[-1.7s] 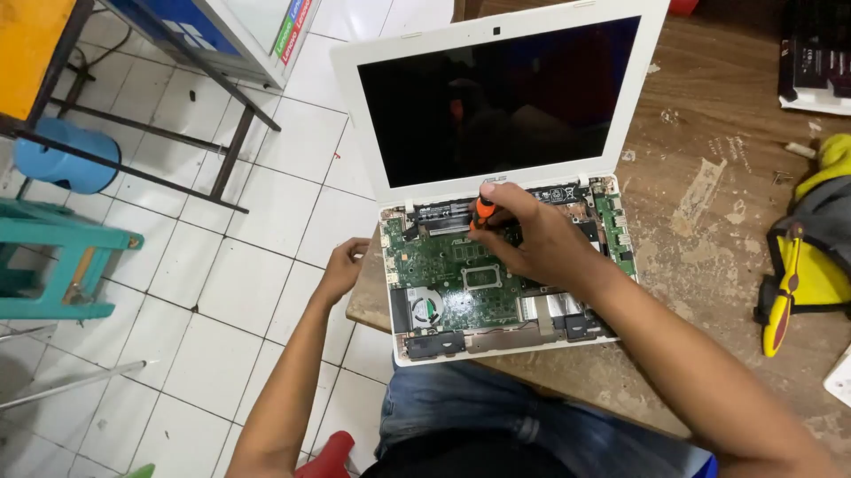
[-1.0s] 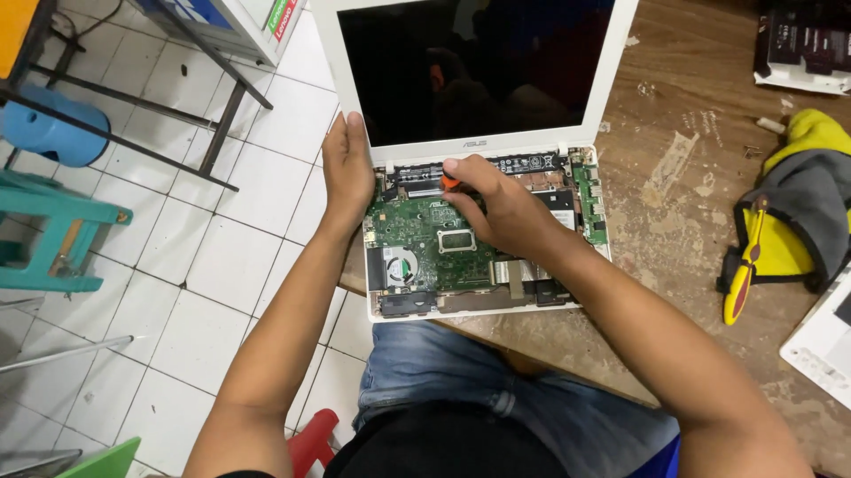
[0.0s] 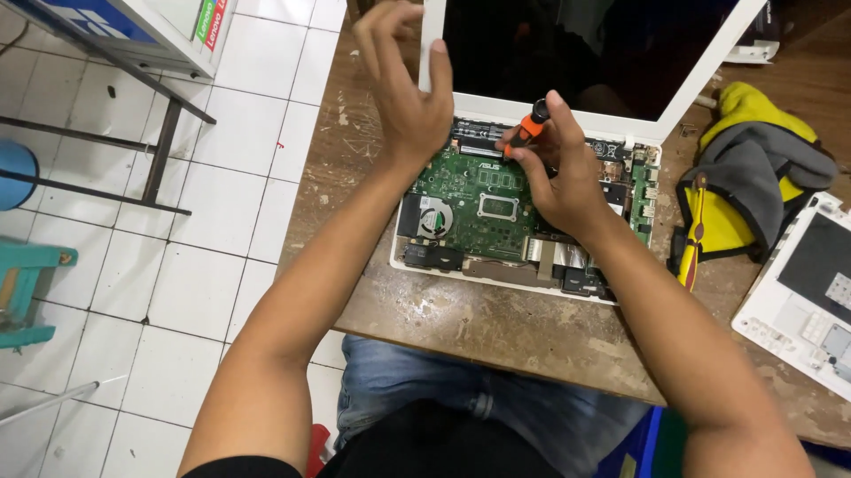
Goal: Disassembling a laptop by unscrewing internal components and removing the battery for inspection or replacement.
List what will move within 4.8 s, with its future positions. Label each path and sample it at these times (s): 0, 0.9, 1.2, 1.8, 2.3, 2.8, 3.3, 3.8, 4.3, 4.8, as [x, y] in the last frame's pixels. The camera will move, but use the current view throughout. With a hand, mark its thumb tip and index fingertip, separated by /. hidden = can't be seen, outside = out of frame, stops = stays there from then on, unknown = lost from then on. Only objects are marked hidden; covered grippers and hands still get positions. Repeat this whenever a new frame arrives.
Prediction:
orange and black screwdriver: [528, 129] [528, 125] [527, 129] [523, 135] [526, 136] [530, 139] [536, 142] [538, 147] [526, 151] [525, 154]
left hand: [439, 40]/[424, 13] [515, 131]/[536, 104] [517, 136]/[535, 113] [522, 148]/[537, 116] [527, 154]/[543, 111] [525, 152]/[546, 113] [526, 148]/[549, 119] [529, 155]/[549, 128] [533, 158]/[544, 130] [534, 162]/[540, 132]
right hand: [517, 150]/[549, 99] [516, 151]/[505, 141] [507, 152]/[507, 132] [517, 153]/[505, 146] [509, 166]/[506, 135] [509, 158]/[510, 130] [514, 160]/[519, 146] [514, 163]/[520, 145] [513, 162]/[513, 150] [511, 164]/[508, 150]

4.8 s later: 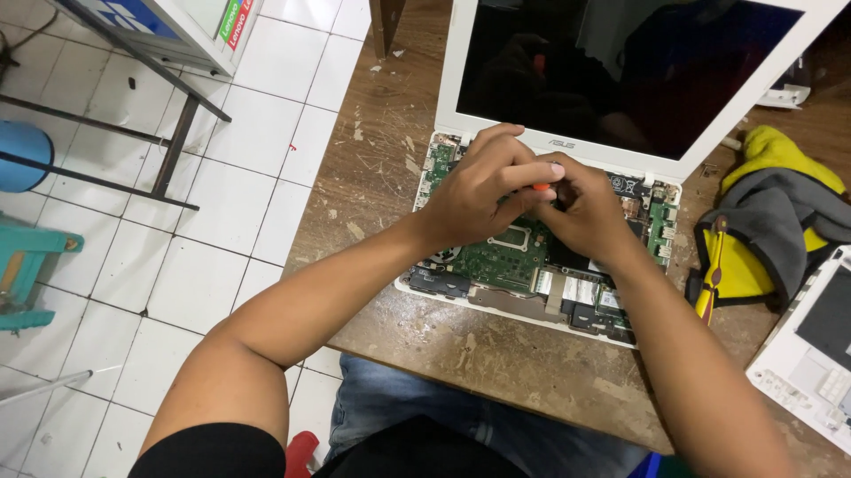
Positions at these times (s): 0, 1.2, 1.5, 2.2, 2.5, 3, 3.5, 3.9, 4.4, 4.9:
orange and black screwdriver: [541, 187] [545, 176] [543, 171] [543, 171] [539, 166] [542, 168] [546, 167] [543, 155] [539, 147] [559, 144]
left hand: [550, 198]/[559, 170] [549, 199]/[566, 158] [546, 195]/[561, 153] [548, 194]/[561, 153] [548, 195]/[560, 146] [545, 195]/[560, 146] [518, 173]/[561, 145] [512, 160]/[556, 134] [509, 167]/[522, 147] [504, 190]/[513, 161]
right hand: [525, 194]/[523, 180] [525, 190]/[529, 166] [525, 190]/[522, 179] [530, 189]/[524, 173] [528, 189]/[521, 172] [524, 189]/[519, 167] [524, 191]/[523, 165] [524, 183]/[528, 167] [528, 180]/[529, 165] [533, 183]/[602, 121]

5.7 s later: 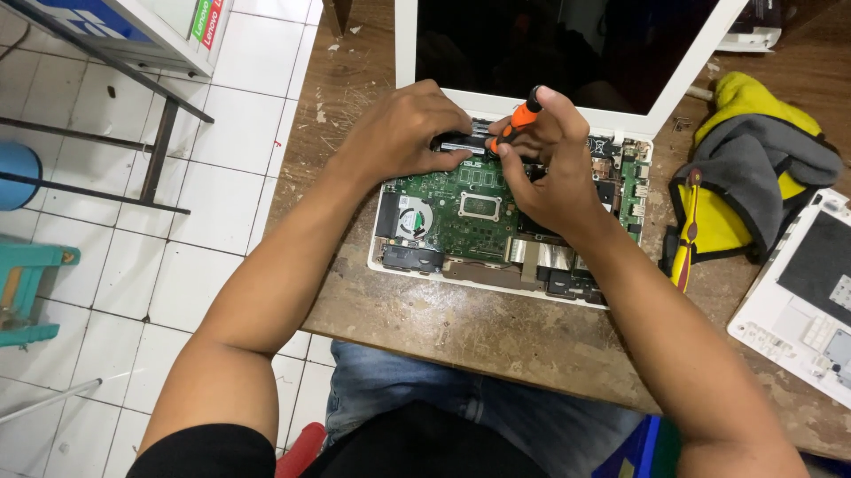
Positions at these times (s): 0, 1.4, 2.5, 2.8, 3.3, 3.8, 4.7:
orange and black screwdriver: [520, 119] [522, 117] [504, 132] [508, 128] [503, 136] stops
left hand: [468, 154]/[467, 133] [491, 156]/[469, 148] [486, 153]/[464, 153] [487, 161]/[476, 149] [483, 165]/[483, 151] [488, 159]/[475, 157] [507, 143]/[521, 122]
right hand: [501, 147]/[539, 95] [508, 137]/[543, 91] [500, 151]/[507, 111] [497, 152]/[517, 105] [489, 157]/[508, 116] [489, 155]/[511, 110] [494, 161]/[518, 99]

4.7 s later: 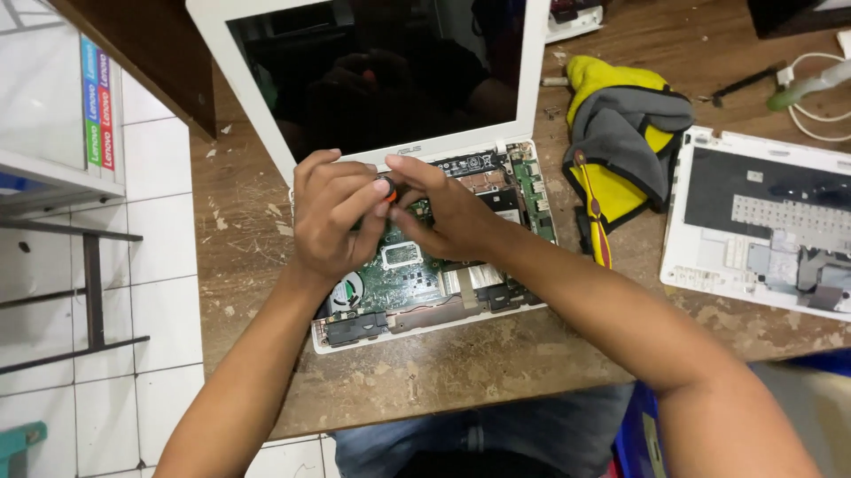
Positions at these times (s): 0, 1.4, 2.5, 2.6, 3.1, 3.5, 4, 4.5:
orange and black screwdriver: [390, 194] [375, 188] [367, 181] [372, 180] [373, 185] [365, 184] [376, 179] [345, 180]
left hand: [388, 205]/[389, 185] [395, 195]/[370, 177] [360, 187]/[365, 166] [367, 189]/[365, 170] [385, 188]/[368, 172] [366, 189]/[356, 177] [386, 186]/[374, 164] [359, 183]/[325, 159]
right hand: [394, 213]/[387, 156] [378, 210]/[379, 193] [387, 198]/[371, 190] [386, 205]/[368, 192] [378, 216]/[365, 198] [381, 210]/[364, 203] [394, 207]/[366, 193] [397, 205]/[365, 185]

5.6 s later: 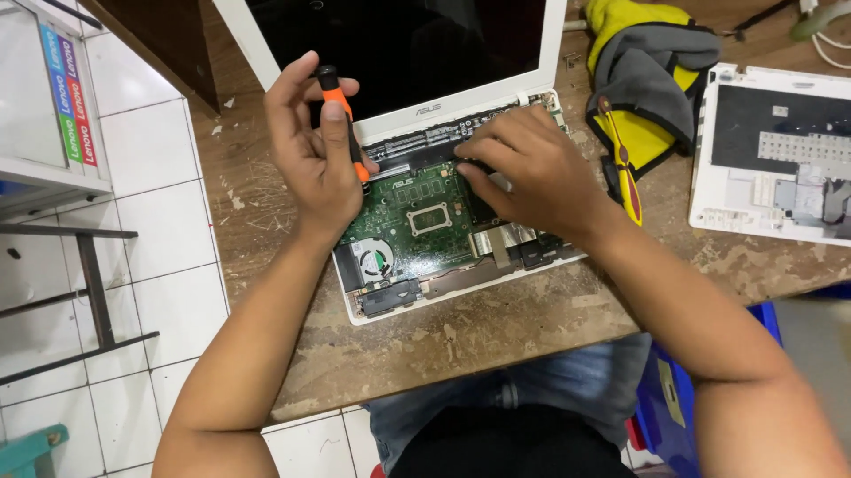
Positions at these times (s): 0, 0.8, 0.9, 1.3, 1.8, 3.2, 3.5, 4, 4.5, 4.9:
white ASUS laptop with exposed motherboard: [433, 135] [444, 140] [443, 138] [443, 143] [624, 133] [757, 128] [742, 128] [745, 130] [763, 127] [780, 121]
orange and black screwdriver: [340, 117] [251, 123] [254, 122] [262, 118] [445, 33] [701, 22] [687, 60] [584, 103] [568, 57] [627, 130]
yellow and grey cloth: [649, 77] [649, 77] [649, 77] [649, 77] [649, 77] [649, 77] [649, 77] [612, 58] [602, 24] [647, 23]
left hand: [329, 104]/[312, 64] [290, 107]/[235, 78] [277, 103]/[257, 145] [289, 88]/[275, 129] [482, 8]/[448, 51] [708, 60]/[718, 12] [694, 90]/[683, 55] [595, 126]/[596, 83] [570, 75]/[574, 42] [655, 142]/[643, 102]
right hand: [462, 166]/[462, 157] [578, 120]/[593, 68] [583, 130]/[593, 84] [571, 111]/[577, 68] [783, 135]/[801, 87] [789, 154]/[826, 135] [762, 158]/[801, 135] [752, 166]/[793, 133] [684, 206]/[710, 158] [725, 190]/[750, 156]

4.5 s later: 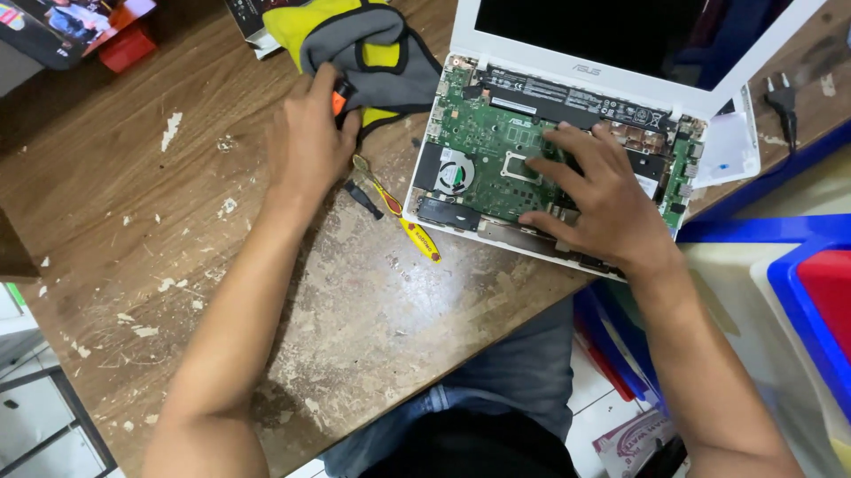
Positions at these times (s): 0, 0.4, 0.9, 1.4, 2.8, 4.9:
white ASUS laptop with exposed motherboard: [574, 109] [578, 104] [578, 104] [574, 100] [560, 123] hidden
orange and black screwdriver: [339, 101] [409, 170] [402, 178] [402, 157] [391, 180] hidden
white laptop keyboard cover panel: [731, 139] [731, 139] [731, 139] hidden hidden outside
left hand: [354, 115]/[336, 85] [443, 173]/[420, 132] [429, 188]/[420, 158] [436, 180]/[419, 135] [425, 186]/[402, 127] unknown
right hand: [521, 220]/[528, 161] [551, 196]/[560, 154] [582, 169]/[607, 128] [762, 55]/[791, 27] [809, 98]/[822, 73] [748, 103]/[755, 118]

